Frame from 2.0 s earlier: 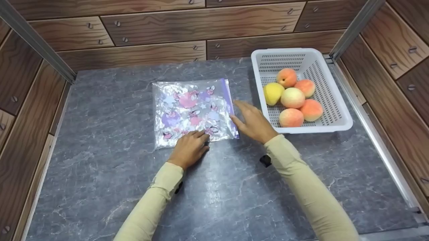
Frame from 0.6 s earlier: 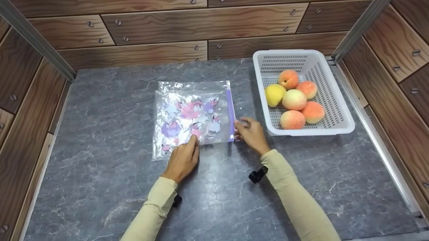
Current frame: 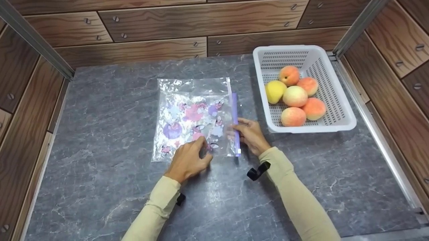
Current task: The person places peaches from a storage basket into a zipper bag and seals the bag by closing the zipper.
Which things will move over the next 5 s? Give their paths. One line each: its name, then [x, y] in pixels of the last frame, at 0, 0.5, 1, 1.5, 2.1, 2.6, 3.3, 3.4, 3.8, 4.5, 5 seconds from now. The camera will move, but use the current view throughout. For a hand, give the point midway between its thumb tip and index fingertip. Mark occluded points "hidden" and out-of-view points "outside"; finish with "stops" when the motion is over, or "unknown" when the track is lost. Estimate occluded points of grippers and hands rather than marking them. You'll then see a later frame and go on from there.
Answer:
cartoon-printed zipper bag with purple zip: [196, 126] [194, 128] [193, 128] [192, 132] [193, 134] stops
left hand: [214, 153] [232, 129] [236, 131] [230, 133] [216, 132] [199, 135] [213, 134] stops
right hand: [238, 126] [235, 124] [235, 125] [234, 132] [238, 130] [245, 130] [241, 134] [246, 131] [275, 87] [286, 96] [291, 100]

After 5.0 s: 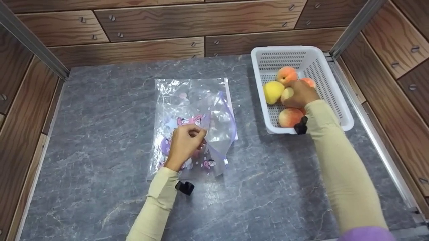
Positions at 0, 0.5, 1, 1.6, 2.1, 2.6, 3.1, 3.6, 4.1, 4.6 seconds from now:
pale cream and pink peach: [291, 96] [286, 82] [246, 92] [220, 121] [217, 127] [214, 130] [214, 136] stops
right hand: [288, 101] [285, 83] [251, 92] [225, 122] [220, 130] [217, 135] [223, 131] [261, 84] [274, 81] [272, 92]

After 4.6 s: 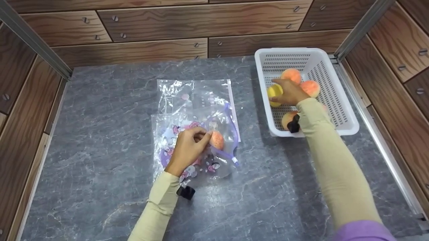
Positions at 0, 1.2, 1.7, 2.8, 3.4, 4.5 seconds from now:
yellow peach: [276, 95] [281, 87] [264, 88] [227, 130] [228, 126] [225, 133]
right hand: [276, 94] [284, 88] [271, 88] [233, 127] [235, 126] [230, 135]

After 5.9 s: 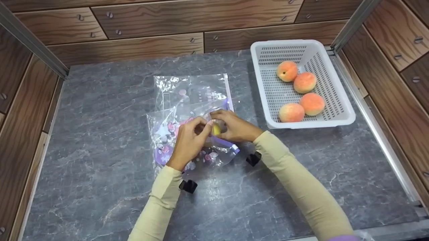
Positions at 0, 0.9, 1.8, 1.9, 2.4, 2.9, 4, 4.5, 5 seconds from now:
orange-pink peach: [292, 113] [292, 113] [289, 112] [290, 112] [289, 102] [277, 91] [228, 124] [226, 134] [225, 138]
right hand: [217, 132] [278, 91] [288, 116] [288, 116] [288, 102] [279, 89] [235, 121] [231, 131] [232, 135]

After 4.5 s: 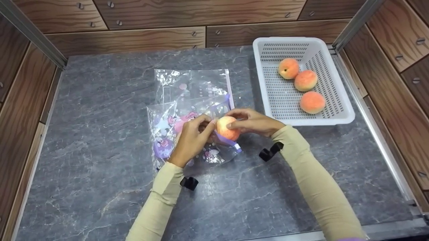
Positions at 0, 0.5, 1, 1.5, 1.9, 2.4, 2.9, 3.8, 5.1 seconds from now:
cartoon-printed zipper bag with purple zip: [192, 130] [192, 130] [192, 132] [192, 133] [192, 133] [191, 133] [191, 133] [198, 130] [215, 117]
orange-pink peach: [228, 129] [227, 132] [224, 141] [222, 142] [218, 143] [227, 129] stops
left hand: [223, 127] [225, 128] [227, 129] [227, 129] [228, 129] [226, 128] [223, 126] [209, 117] [182, 94]
right hand: [231, 126] [233, 130] [230, 139] [230, 139] [228, 139] [228, 127] [228, 144] [232, 129] [257, 100]

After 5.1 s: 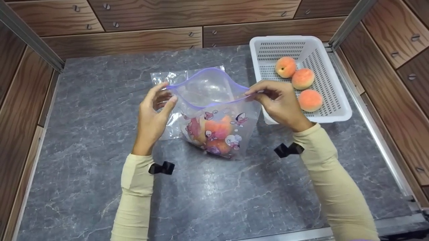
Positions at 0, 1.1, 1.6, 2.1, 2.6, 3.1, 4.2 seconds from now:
cartoon-printed zipper bag with purple zip: [213, 117] [212, 114] [214, 114] [213, 114] [206, 111] [203, 112] [215, 117]
left hand: [179, 94] [166, 99] [188, 90] [264, 89] [274, 94] [267, 96] [228, 96]
right hand: [254, 99] [268, 89] [275, 91] stops

